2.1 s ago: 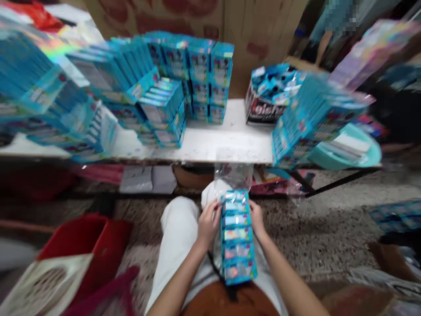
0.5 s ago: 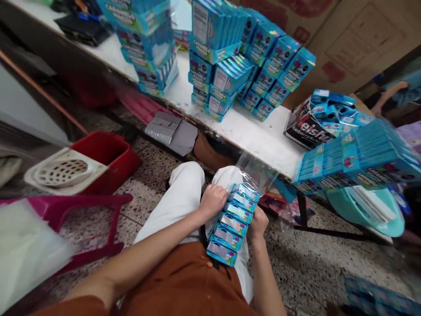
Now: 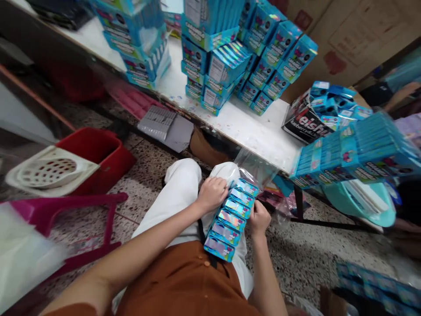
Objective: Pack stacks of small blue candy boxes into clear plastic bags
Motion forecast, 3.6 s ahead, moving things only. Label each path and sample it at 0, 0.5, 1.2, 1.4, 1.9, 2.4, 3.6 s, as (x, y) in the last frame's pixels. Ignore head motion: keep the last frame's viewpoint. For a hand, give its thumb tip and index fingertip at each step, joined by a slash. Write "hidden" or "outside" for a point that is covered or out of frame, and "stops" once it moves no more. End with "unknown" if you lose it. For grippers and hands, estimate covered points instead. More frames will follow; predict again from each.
clear plastic bag: (250, 176) (251, 177) (246, 176) (249, 176) (247, 174) (246, 181) (234, 208)
left hand: (230, 187)/(225, 189) (232, 190)/(229, 191) (224, 200)/(220, 203) (226, 196)/(222, 198) (228, 186)/(225, 189) (223, 198)/(218, 207) (207, 236)/(198, 245)
right hand: (253, 202)/(250, 207) (257, 203)/(254, 205) (251, 216)/(248, 217) (251, 212)/(249, 215) (247, 201)/(243, 202) unknown

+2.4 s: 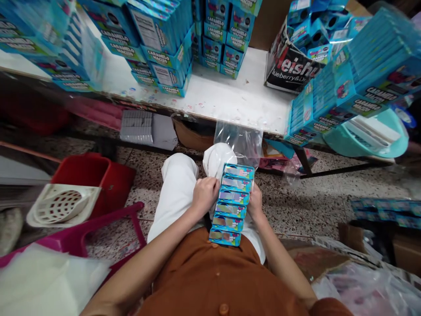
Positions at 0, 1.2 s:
clear plastic bag: (237, 158) (230, 188)
left hand: (218, 182)/(216, 191) (210, 222)/(204, 231)

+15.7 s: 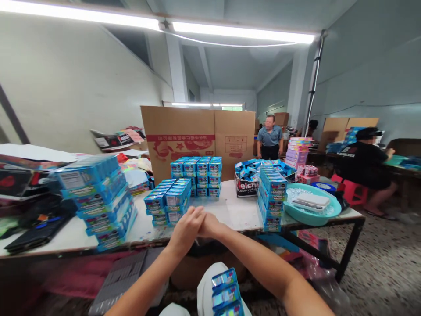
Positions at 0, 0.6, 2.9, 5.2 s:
stack of blue candy boxes: (227, 297) (227, 297) outside outside
clear plastic bag: (207, 219) (212, 224) (222, 263) (222, 277)
left hand: (197, 220)/(205, 216) (200, 234)/(204, 237) (213, 285)/(210, 278) (217, 309)/(212, 298)

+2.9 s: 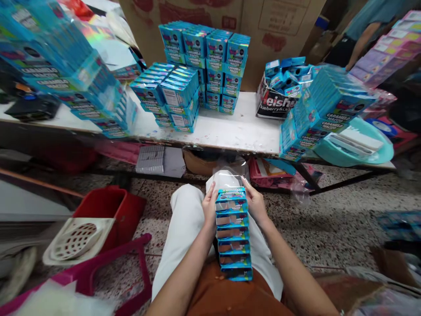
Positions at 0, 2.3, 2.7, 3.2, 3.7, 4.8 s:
stack of blue candy boxes: (233, 233) (231, 228) (230, 224) (233, 221) (237, 219) (229, 218)
left hand: (219, 189)/(216, 182) (221, 202)/(217, 194) (217, 193)/(215, 189) (218, 186)/(222, 183) (220, 188)/(225, 186) (216, 206)/(219, 200)
right hand: (244, 191)/(242, 178) (245, 199)/(240, 189) (245, 191)/(248, 186) (244, 187)/(240, 183) (246, 184)/(241, 184) (244, 203)/(242, 202)

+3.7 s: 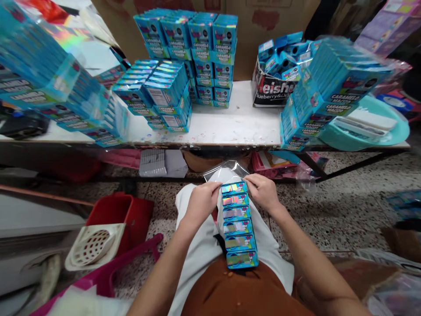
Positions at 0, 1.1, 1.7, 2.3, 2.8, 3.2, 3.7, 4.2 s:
stack of blue candy boxes: (238, 224) (232, 218) (236, 220) (240, 221) (238, 226) (235, 229) (240, 224) (243, 231)
clear plastic bag: (227, 176) (229, 168) (228, 168) (230, 169) (229, 179) (231, 200) (237, 206) (242, 223)
left hand: (220, 189)/(225, 186) (218, 207)/(221, 201) (218, 209)/(216, 198) (224, 196)/(224, 194) (222, 216)/(224, 217) (221, 242)/(222, 246) (224, 246)/(220, 257) (224, 279)/(218, 290)
right hand: (247, 182)/(242, 182) (247, 201)/(244, 200) (247, 191)/(247, 187) (250, 189)/(248, 199) (251, 207)/(250, 214) (255, 232)/(252, 234) (259, 237)/(264, 246) (265, 272)/(270, 283)

